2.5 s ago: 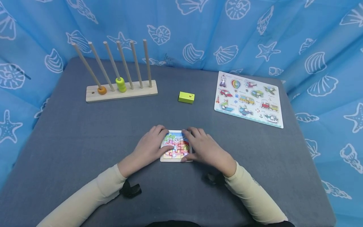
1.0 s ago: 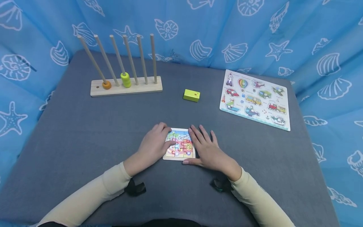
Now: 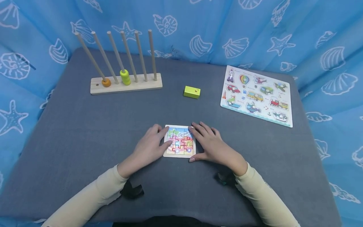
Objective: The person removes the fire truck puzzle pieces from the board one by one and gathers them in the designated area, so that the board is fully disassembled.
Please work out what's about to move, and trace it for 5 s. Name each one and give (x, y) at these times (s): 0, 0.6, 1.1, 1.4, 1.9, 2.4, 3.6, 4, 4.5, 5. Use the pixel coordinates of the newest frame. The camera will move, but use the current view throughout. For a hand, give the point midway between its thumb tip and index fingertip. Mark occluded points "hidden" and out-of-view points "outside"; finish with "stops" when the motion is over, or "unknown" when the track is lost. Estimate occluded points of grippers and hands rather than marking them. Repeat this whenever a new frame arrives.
left hand: (174, 134) (173, 133) (171, 129) (171, 128) (174, 128) (176, 130) (176, 129) (176, 127) (176, 128) (178, 128)

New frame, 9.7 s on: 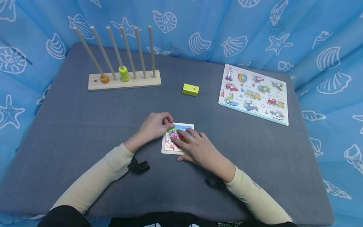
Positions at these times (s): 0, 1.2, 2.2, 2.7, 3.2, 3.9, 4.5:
green and blue tree corner puzzle piece: (171, 130) (172, 129) (171, 125) (150, 124) (136, 121) (123, 121) (121, 119)
left hand: (177, 124) (177, 122) (176, 118) (156, 118) (140, 115) (126, 116) (129, 118)
right hand: (178, 149) (178, 149) (178, 149) (178, 150) (178, 150) (179, 149) (186, 144)

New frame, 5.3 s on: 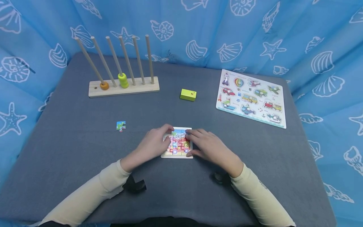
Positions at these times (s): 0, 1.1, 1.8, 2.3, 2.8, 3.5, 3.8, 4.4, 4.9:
blue sky edge puzzle piece: (178, 132) (178, 132) (179, 133) (178, 133) (178, 131) (140, 124) (137, 123) stops
left hand: (175, 134) (180, 132) (183, 129) (183, 129) (183, 127) (144, 122) (141, 121) (139, 124) (151, 127)
right hand: (190, 146) (189, 146) (188, 146) (183, 150) stops

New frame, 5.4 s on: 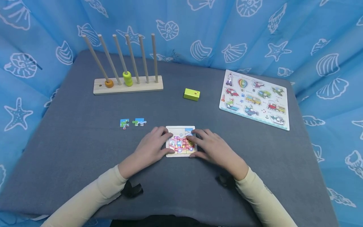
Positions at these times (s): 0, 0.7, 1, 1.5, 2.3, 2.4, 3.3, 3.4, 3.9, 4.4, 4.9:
red fire truck cab puzzle piece: (174, 141) (174, 141) (174, 141) (174, 141) (174, 141) (174, 141) (175, 139) (174, 139) (173, 138) (154, 128) (132, 132)
left hand: (177, 143) (177, 140) (179, 140) (180, 140) (182, 137) (182, 136) (181, 136) (181, 135) (179, 134) (158, 125) (136, 128)
right hand: (192, 147) (188, 149) (188, 149) (188, 149) (188, 149) (188, 149) (183, 154) stops

